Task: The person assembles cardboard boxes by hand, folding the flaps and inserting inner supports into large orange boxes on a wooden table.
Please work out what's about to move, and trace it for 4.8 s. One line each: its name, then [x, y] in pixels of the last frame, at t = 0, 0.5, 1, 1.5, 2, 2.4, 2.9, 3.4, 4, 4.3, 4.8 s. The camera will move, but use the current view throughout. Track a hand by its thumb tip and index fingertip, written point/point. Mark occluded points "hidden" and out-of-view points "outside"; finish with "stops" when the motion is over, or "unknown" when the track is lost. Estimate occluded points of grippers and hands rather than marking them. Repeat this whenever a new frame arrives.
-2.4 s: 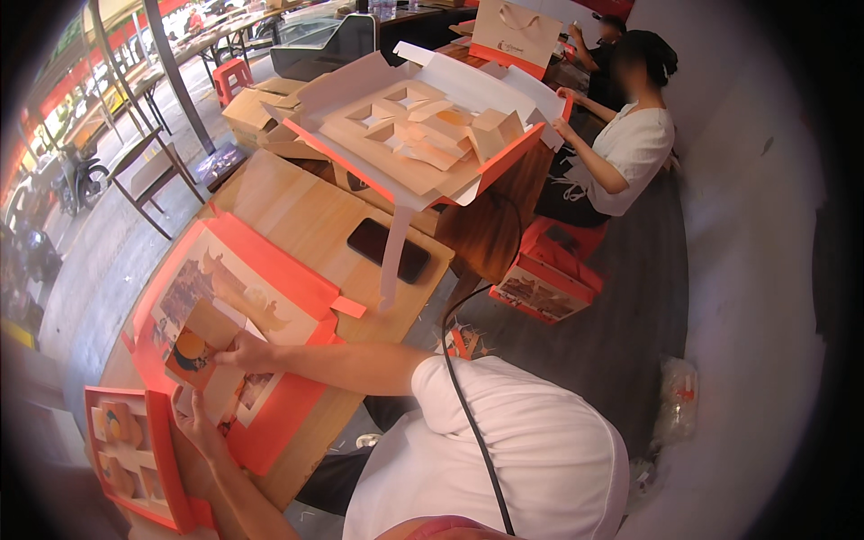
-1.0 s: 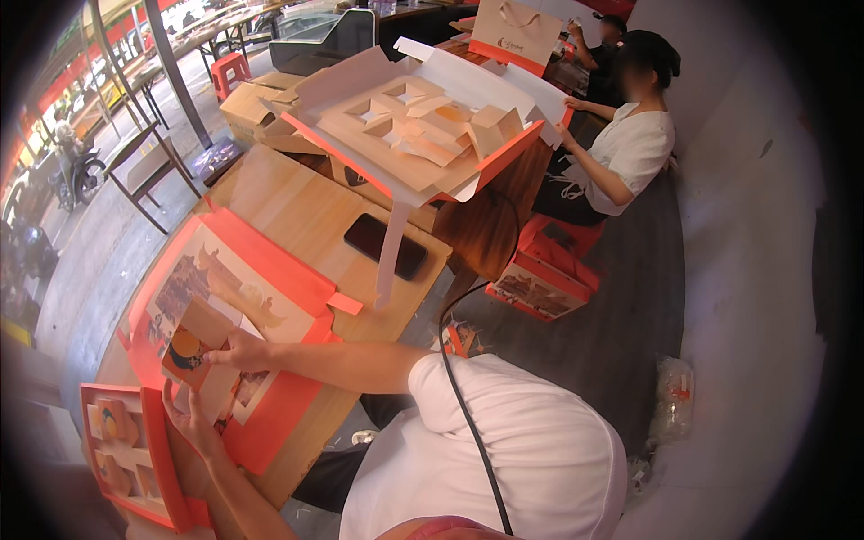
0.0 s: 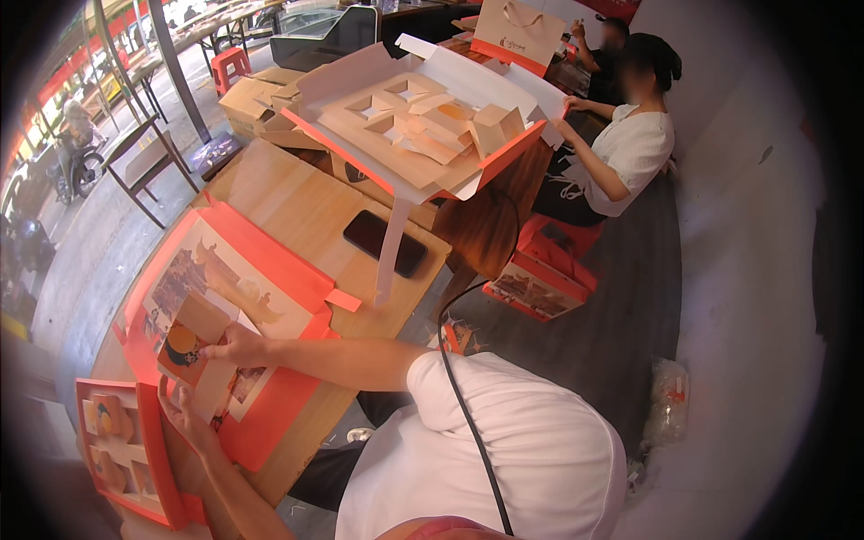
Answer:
small tan carton with orange moon print: [203, 346] [203, 345] [201, 346] [164, 372] [155, 402] [152, 404] [142, 405] [154, 423] [169, 429] stops
left hand: [183, 387]/[164, 373] [188, 385]/[171, 374] [189, 386]/[178, 377] [199, 381]/[182, 365] [183, 383]/[187, 374] [189, 386]/[190, 375] [188, 397]/[180, 388] [245, 385]/[238, 372] [210, 399]/[205, 387] [109, 420]/[90, 411] [106, 452]/[91, 472]
right hand: [205, 356]/[193, 343] [206, 357]/[195, 344] [205, 355]/[195, 345] [216, 341]/[211, 341] [215, 348]/[212, 346] [216, 346]/[213, 345] [220, 310]/[216, 318] [211, 321]/[202, 327] [226, 354]/[205, 359] [220, 373]/[205, 377] [228, 376]/[218, 379]

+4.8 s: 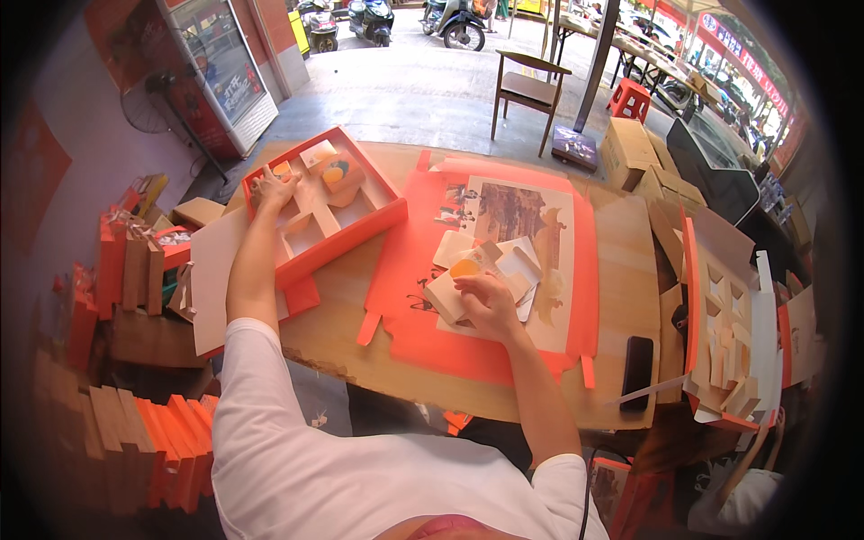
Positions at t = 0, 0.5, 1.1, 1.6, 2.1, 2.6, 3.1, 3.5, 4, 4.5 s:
small tan carton with orange moon print: [279, 177] [283, 173] [280, 162] [471, 231] [485, 276] [482, 279] [475, 283] [473, 270] stops
left hand: [297, 178]/[263, 165] [292, 164]/[259, 167] [294, 163]/[261, 164] [466, 272]/[438, 208] [448, 276]/[451, 256] [458, 300]/[461, 253] [457, 302]/[462, 262] [450, 282]/[454, 252] [450, 293]/[458, 250] [452, 278]/[440, 233]
right hand: [468, 294]/[459, 285] [470, 293]/[462, 284] [471, 291]/[462, 280] [488, 279]/[478, 257] [480, 299]/[486, 264] [491, 297]/[486, 271] [491, 293]/[492, 255] [486, 274]/[492, 246] [479, 282]/[492, 246] [474, 292]/[483, 267]

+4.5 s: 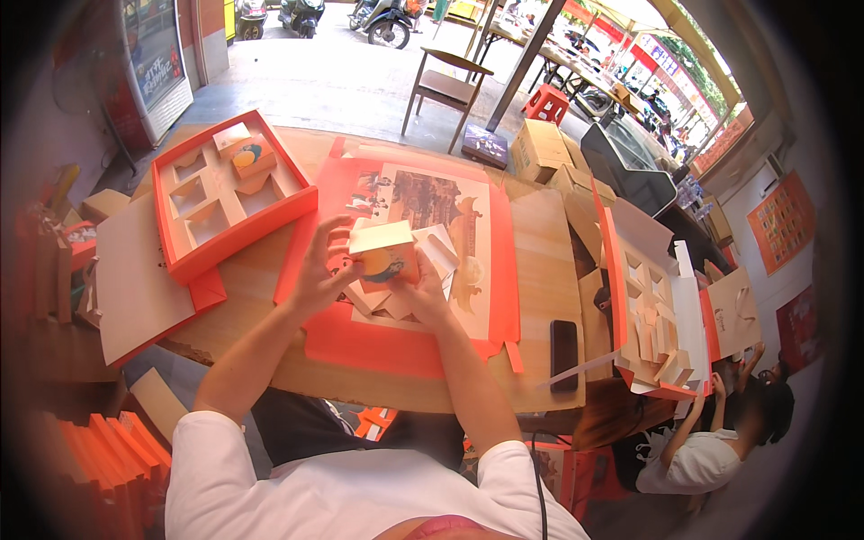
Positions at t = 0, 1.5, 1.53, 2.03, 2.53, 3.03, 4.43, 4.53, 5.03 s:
small tan carton with orange moon print: [383, 254] [395, 258] [396, 259] [393, 262] [392, 259] [386, 247] [408, 239] [407, 240] [387, 258]
left hand: [365, 266]/[351, 219] [376, 274]/[369, 240] [376, 273]/[369, 240] [376, 280]/[365, 253] [374, 277]/[359, 253] [360, 252]/[339, 242] [378, 273]/[371, 235] [378, 273]/[370, 235] [377, 281]/[373, 239]
right hand: [387, 280]/[395, 255] [419, 260]/[406, 242] [419, 260]/[406, 242] [421, 260]/[401, 249] [424, 257]/[401, 247] [408, 261]/[407, 242] [403, 260]/[423, 233] [399, 265]/[419, 233] [421, 266]/[403, 256]

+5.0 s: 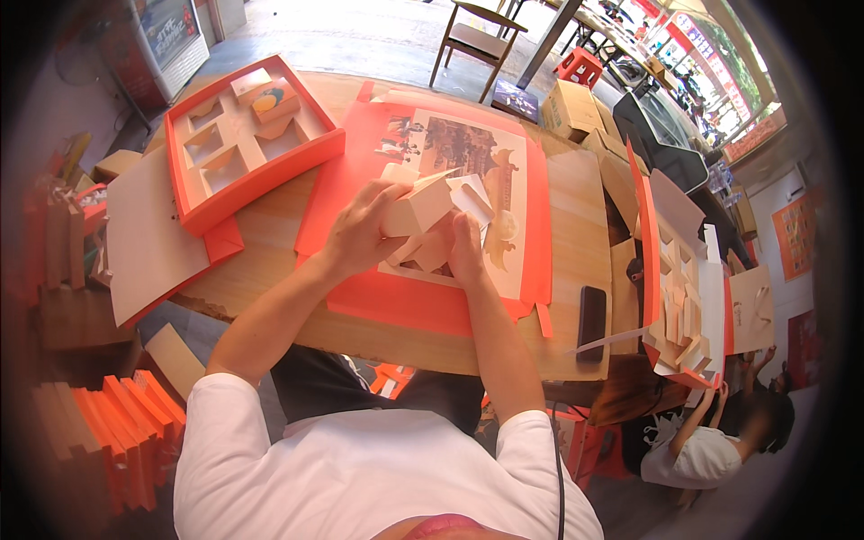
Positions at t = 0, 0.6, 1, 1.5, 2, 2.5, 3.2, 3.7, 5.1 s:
left hand: [406, 231]/[404, 185] [401, 222]/[391, 190] [404, 226]/[396, 187] [402, 231]/[394, 195] [401, 220]/[370, 206] [389, 207]/[373, 201] [392, 216]/[391, 179] [376, 196]/[389, 187] [402, 219]/[396, 196]
right hand: [454, 217]/[433, 205] [449, 203]/[436, 188] [449, 212]/[437, 189] [446, 217]/[436, 192] [452, 211]/[449, 192] [452, 208]/[454, 190] [456, 235]/[445, 210] [456, 233]/[447, 201] [449, 209]/[441, 188]

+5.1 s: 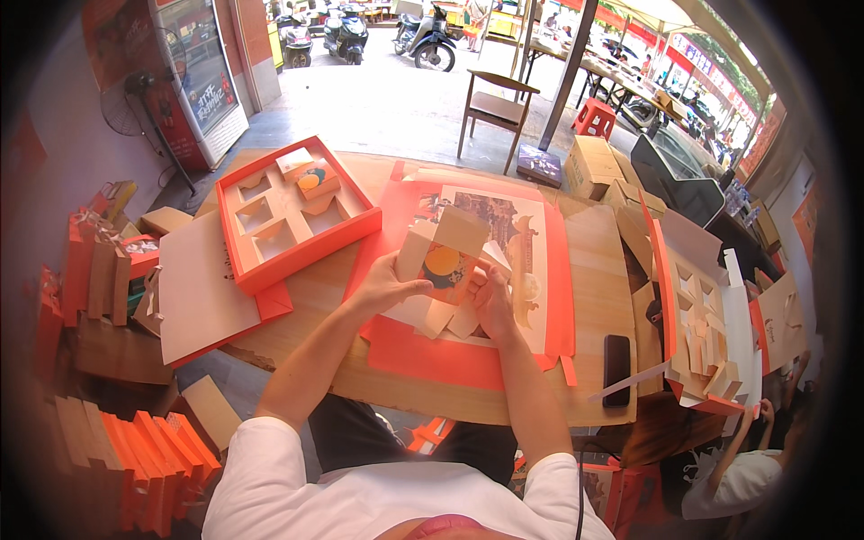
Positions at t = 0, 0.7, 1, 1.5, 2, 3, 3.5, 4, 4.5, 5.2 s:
small tan carton with orange moon print: [444, 261] [445, 291] [437, 288] [439, 289] [440, 283] [452, 267] [440, 261] [442, 287] [420, 220] [416, 284]
left hand: [434, 286]/[428, 267] [428, 300]/[430, 287] [422, 290]/[426, 279] [422, 285]/[427, 287] [423, 286]/[425, 272] [452, 302]/[437, 263] [431, 271]/[424, 253] [422, 278]/[431, 265] [391, 257]/[398, 245] [445, 309]/[447, 286]
right hand: [476, 276]/[468, 257] [485, 276]/[472, 260] [472, 284]/[465, 266] [467, 284]/[463, 275] [462, 289]/[473, 253] [460, 282]/[465, 273] [461, 300]/[451, 277] [461, 281]/[456, 268] [482, 270]/[473, 299] [484, 283]/[458, 267]

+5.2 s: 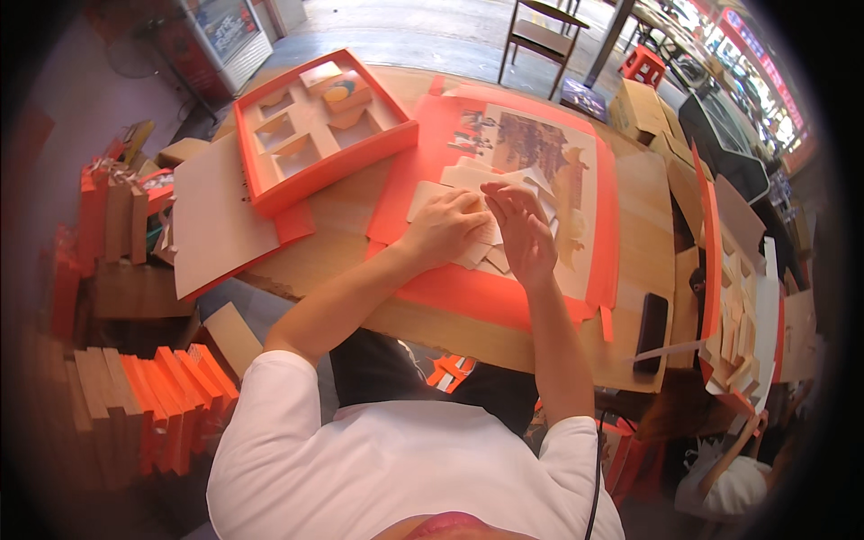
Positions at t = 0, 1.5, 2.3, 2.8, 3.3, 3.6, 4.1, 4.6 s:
small tan carton with yellow moon print: [321, 77] [329, 74] [313, 72] [309, 73] [350, 24] [492, 179] [480, 186] [481, 188]
left hand: [483, 237]/[486, 212] [313, 97]/[308, 77] [306, 93]/[301, 71] [299, 94]/[288, 67] [343, 58]/[320, 26] [460, 206]/[483, 143] [447, 196]/[446, 172] [441, 194]/[442, 158]
right hand: [531, 213]/[502, 192] [483, 221]/[470, 197] [482, 219]/[469, 197] [479, 219]/[466, 197] [484, 216]/[472, 194] [496, 210]/[480, 185] [484, 202]/[484, 184] [481, 205]/[478, 187]

